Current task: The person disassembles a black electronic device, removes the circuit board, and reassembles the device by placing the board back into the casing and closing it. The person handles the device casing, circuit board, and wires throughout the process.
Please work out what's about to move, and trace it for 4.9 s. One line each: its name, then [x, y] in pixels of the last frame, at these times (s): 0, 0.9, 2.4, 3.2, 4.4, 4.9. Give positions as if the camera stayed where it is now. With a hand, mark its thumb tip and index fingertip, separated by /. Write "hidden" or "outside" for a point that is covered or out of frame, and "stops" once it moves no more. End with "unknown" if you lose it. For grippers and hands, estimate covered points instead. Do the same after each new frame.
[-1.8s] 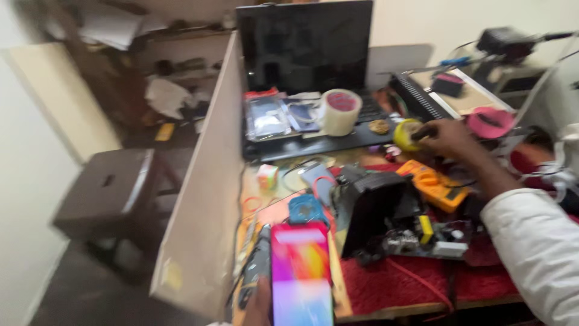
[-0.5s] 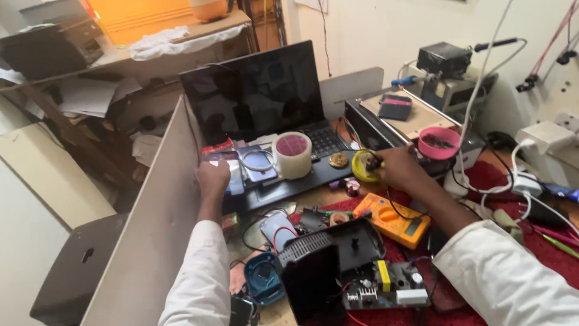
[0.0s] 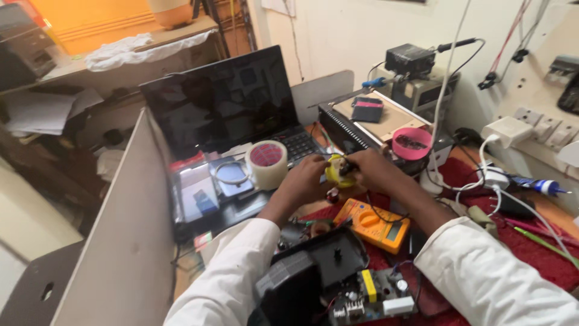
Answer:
black vented casing cover: [289, 290] [289, 290] [289, 290] [289, 290] [287, 320] [265, 321]
green circuit board: [373, 297] [373, 297] [373, 297] [373, 297] [362, 322] outside
small black plug with thin cable: [346, 168] [368, 169] [372, 219] stops
round yellow extension socket: [339, 170] [346, 170] [347, 194] stops
left hand: [331, 183]/[328, 165] [339, 180]/[340, 156] outside outside outside outside
right hand: [353, 174]/[345, 165] [369, 169]/[365, 157] outside outside/[391, 271] outside/[373, 274] outside/[361, 289]

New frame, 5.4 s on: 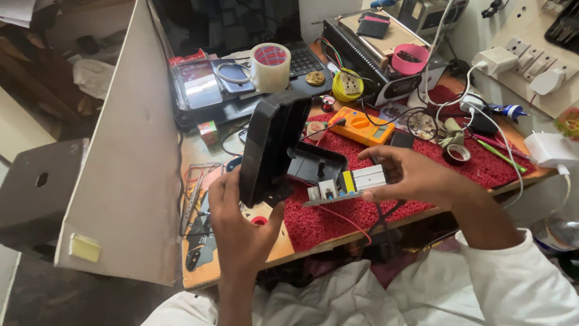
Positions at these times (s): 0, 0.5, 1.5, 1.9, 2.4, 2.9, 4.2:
black vented casing cover: [273, 148] [288, 147] [301, 158] [302, 163] [309, 168] [288, 165] [275, 167]
green circuit board: [346, 187] [352, 198] [347, 229] [344, 230] [345, 231] [352, 211] [344, 200]
left hand: [282, 204]/[244, 166] [284, 204]/[256, 158] [296, 207]/[267, 172] [298, 213]/[270, 174] [294, 219]/[273, 176] [282, 220]/[257, 178] [268, 210]/[238, 178]
right hand: [367, 197]/[357, 163] [368, 211]/[368, 182] [400, 218]/[404, 207] [356, 263]/[361, 216] [361, 256]/[355, 197] [370, 219]/[355, 194] [354, 231]/[350, 172]

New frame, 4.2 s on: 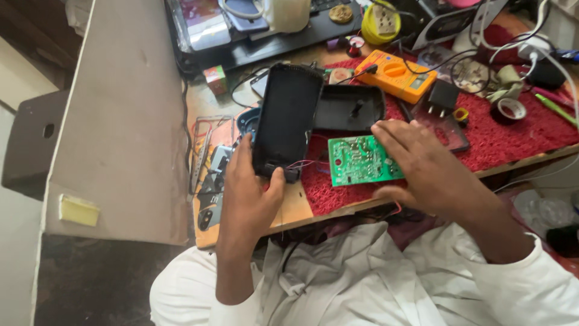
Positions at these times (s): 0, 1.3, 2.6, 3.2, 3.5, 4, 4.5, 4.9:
black vented casing cover: [288, 120] [278, 134] [239, 51] [258, 48] [261, 47] [265, 37] [270, 43] [271, 51]
green circuit board: [366, 160] [362, 138] [312, 77] [316, 85] [318, 86] [321, 82] [325, 88] [327, 86]
white plug with black cord: [292, 286] [345, 265] hidden hidden hidden hidden hidden hidden
left hand: [278, 168]/[245, 132] [326, 256]/[315, 224] [250, 99]/[211, 55] [260, 93]/[232, 48] [264, 91]/[235, 43] [271, 80]/[241, 29] [274, 86]/[245, 36] [272, 91]/[244, 43]
right hand: [375, 195]/[377, 128] [377, 169]/[375, 109] [336, 114]/[325, 55] [337, 115]/[325, 61] [339, 115]/[328, 62] [342, 113]/[334, 62] [345, 118]/[337, 68] [347, 129]/[330, 61]

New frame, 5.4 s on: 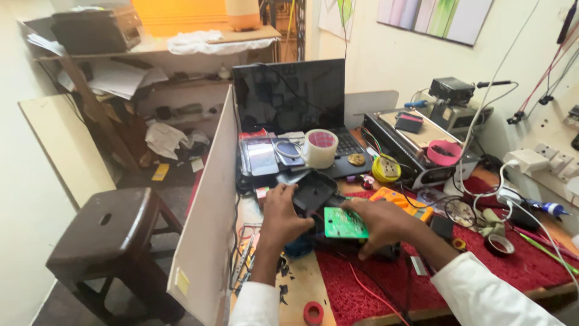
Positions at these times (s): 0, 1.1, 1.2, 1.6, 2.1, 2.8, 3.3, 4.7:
black vented casing cover: [312, 193] [324, 217] [324, 217] [324, 217] [324, 217] [324, 217] [324, 217] [312, 207]
black casing base tray: [357, 243] [357, 243] [357, 243] [357, 243] [357, 243] [408, 261] [408, 259] [369, 263]
green circuit board: [351, 224] [380, 242] [384, 242] [384, 245] [380, 245] [382, 240] [382, 245] [369, 245]
left hand: [310, 221]/[294, 186] [345, 256]/[328, 216] [374, 266]/[358, 220] [383, 272]/[378, 216] [373, 269]/[381, 222] [378, 266]/[383, 219] [380, 272]/[388, 221] [305, 199]/[300, 189]
right hand: [365, 260]/[344, 206] [442, 274]/[441, 230] [443, 277]/[445, 241] [421, 291]/[427, 267] [422, 293]/[428, 265] [404, 290]/[425, 240] [405, 291]/[421, 233] [388, 269]/[369, 221]

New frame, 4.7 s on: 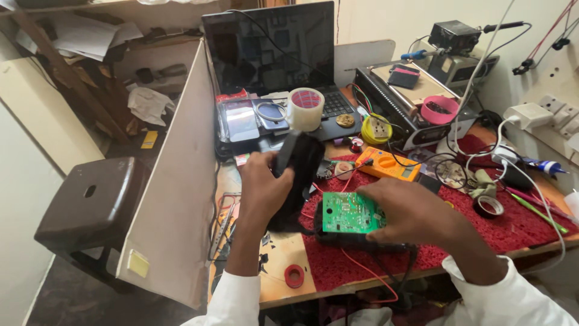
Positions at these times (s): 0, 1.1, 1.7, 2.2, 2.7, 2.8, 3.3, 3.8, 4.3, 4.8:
black vented casing cover: [295, 177] [248, 197] [235, 205] [281, 178] [281, 185] [284, 184] [288, 187] [299, 182] [305, 183] [307, 185]
green circuit board: [356, 214] [340, 231] [346, 254] [388, 226] [365, 223] [365, 224] [364, 228] [372, 227] stops
left hand: [288, 169]/[282, 157] [240, 190]/[235, 190] [229, 201]/[226, 204] [275, 188]/[261, 176] [279, 192]/[270, 190] [281, 192]/[272, 190] [283, 194]/[275, 193] [295, 194]/[287, 187] [301, 194]/[289, 183] [301, 193]/[291, 187]
right hand: [373, 238]/[356, 189] [351, 261]/[339, 204] [356, 295]/[345, 232] [399, 261]/[378, 202] [380, 248]/[357, 199] [382, 248]/[357, 200] [384, 250]/[359, 203] [387, 252]/[362, 205] [387, 252]/[362, 205] [402, 252]/[392, 202]

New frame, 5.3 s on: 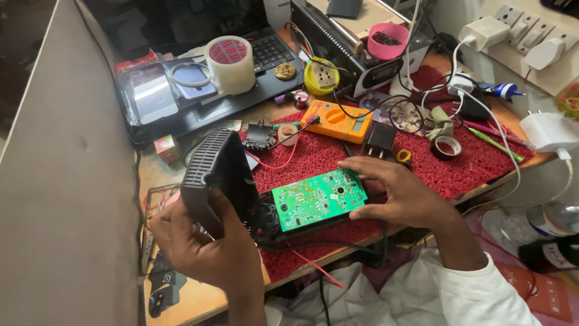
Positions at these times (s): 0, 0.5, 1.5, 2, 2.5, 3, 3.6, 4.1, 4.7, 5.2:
black vented casing cover: [218, 181] [219, 180] [218, 185] [215, 182] [210, 191] [199, 196] [210, 189] [214, 175] [207, 171] [198, 186]
green circuit board: [319, 199] [319, 200] [309, 203] [307, 201] [312, 203] [314, 201] [311, 201] [313, 199] stops
left hand: [215, 190]/[203, 190] [216, 190]/[207, 192] [215, 196]/[205, 196] [212, 193]/[200, 193] [226, 203]/[192, 191] [226, 218]/[199, 184] [241, 212]/[206, 170] [252, 207]/[193, 157] [245, 203]/[183, 152] [206, 219]/[187, 163]
right hand: [351, 218]/[338, 164] [351, 220]/[338, 165] [308, 227]/[300, 175] [307, 225]/[300, 178] [312, 227]/[303, 180] [333, 224]/[313, 178] [313, 226]/[301, 180] [317, 223]/[300, 177] [318, 214]/[301, 169] [317, 219]/[301, 173]

